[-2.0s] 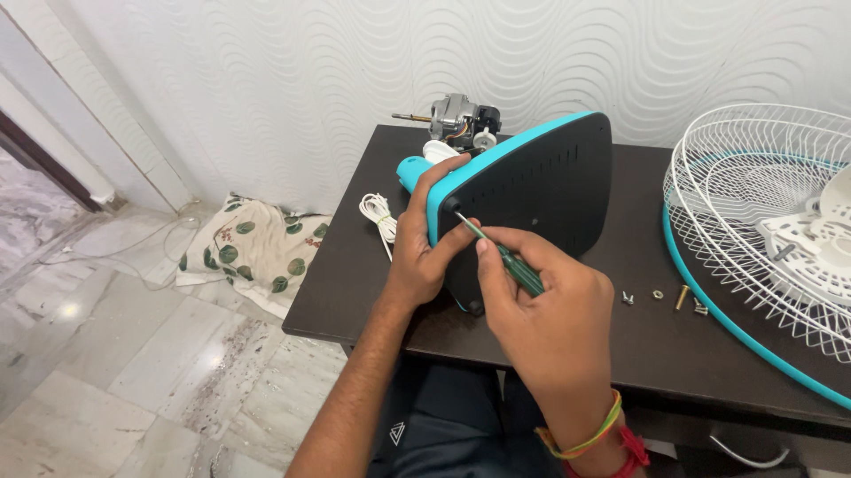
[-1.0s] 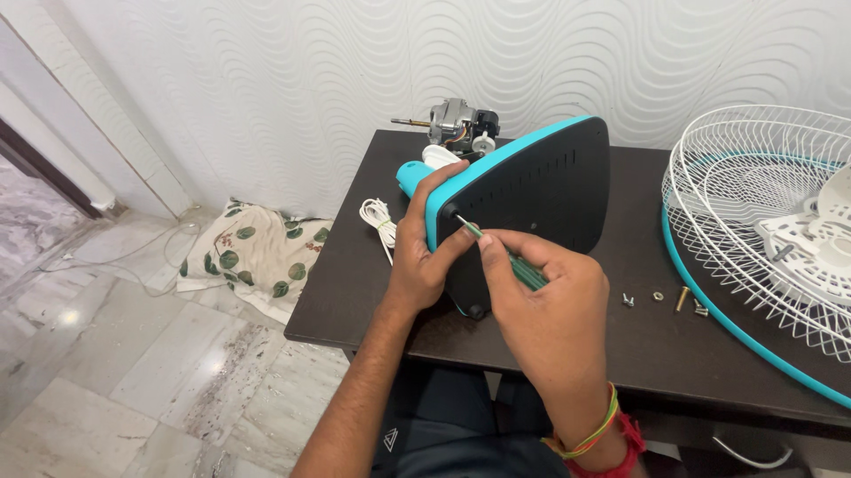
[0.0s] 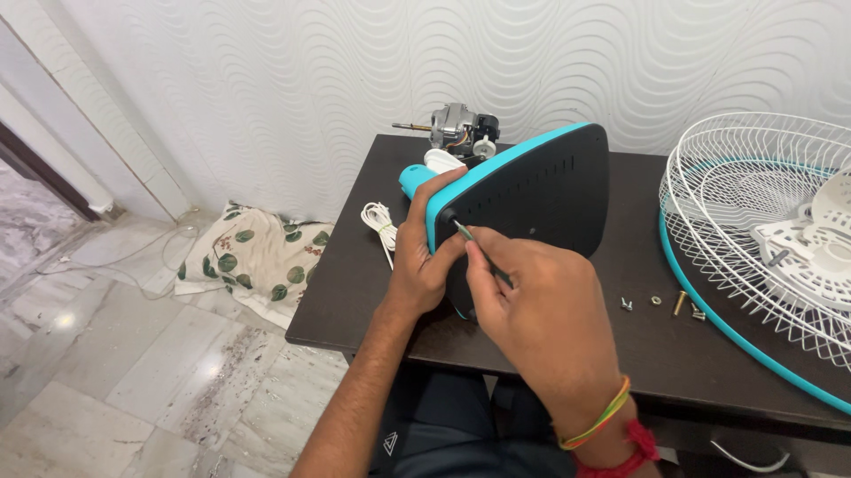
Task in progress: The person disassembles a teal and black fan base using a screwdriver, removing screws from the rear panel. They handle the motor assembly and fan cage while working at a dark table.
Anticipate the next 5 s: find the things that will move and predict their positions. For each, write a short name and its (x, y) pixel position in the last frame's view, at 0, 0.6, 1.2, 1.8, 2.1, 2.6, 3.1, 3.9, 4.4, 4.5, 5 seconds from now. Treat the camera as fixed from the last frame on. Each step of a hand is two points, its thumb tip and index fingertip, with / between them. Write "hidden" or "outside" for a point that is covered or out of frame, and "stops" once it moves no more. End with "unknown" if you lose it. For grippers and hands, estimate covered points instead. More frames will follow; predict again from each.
green-handled screwdriver: (489, 263) (502, 248) (506, 250) (504, 243) (501, 240) (472, 233) (526, 265) (496, 259) (509, 262) (509, 260) (473, 236)
right hand: (467, 253)/(469, 228) (476, 246)/(476, 222) (483, 241)/(493, 241) (491, 229)/(483, 255) (480, 222)/(473, 231) (487, 263)/(484, 227) (503, 251)/(492, 258) (495, 246)/(471, 274) (477, 241)/(478, 238) (477, 243)/(476, 237) (481, 260)/(488, 247)

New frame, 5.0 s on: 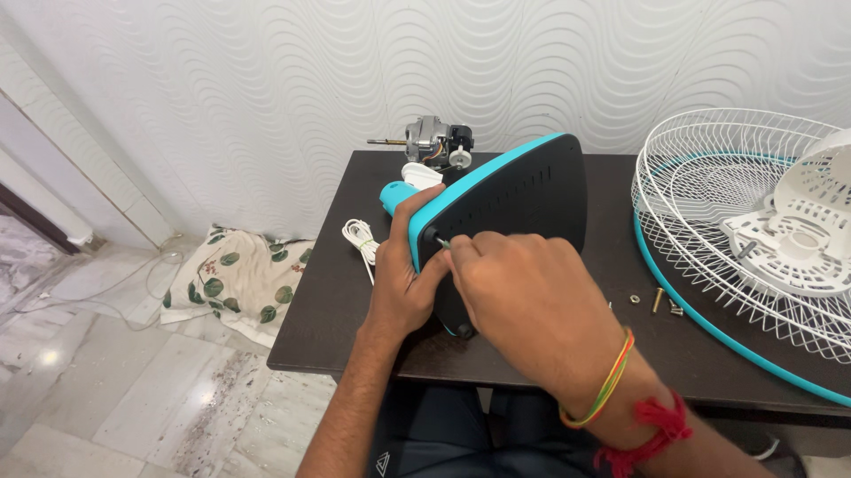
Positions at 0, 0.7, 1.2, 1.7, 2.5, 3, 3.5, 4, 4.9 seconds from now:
green-handled screwdriver: (449, 247) (487, 273) (471, 257) (444, 242) (462, 255) (482, 265) (478, 249) (517, 246) (505, 290)
left hand: (458, 248)/(435, 190) (454, 245)/(437, 191) (457, 243)/(436, 188) (451, 249)/(437, 188) (460, 245)/(438, 190) (460, 249)/(436, 190) (457, 251)/(442, 192) (452, 255)/(439, 191) (441, 255)/(447, 198)
right hand: (459, 270)/(466, 256) (459, 250)/(456, 280) (455, 243)/(445, 261) (459, 273)/(465, 261) (446, 245)/(460, 280) (444, 264)/(466, 258) (436, 247)/(449, 236) (505, 260)/(502, 226) (473, 275)/(474, 266)

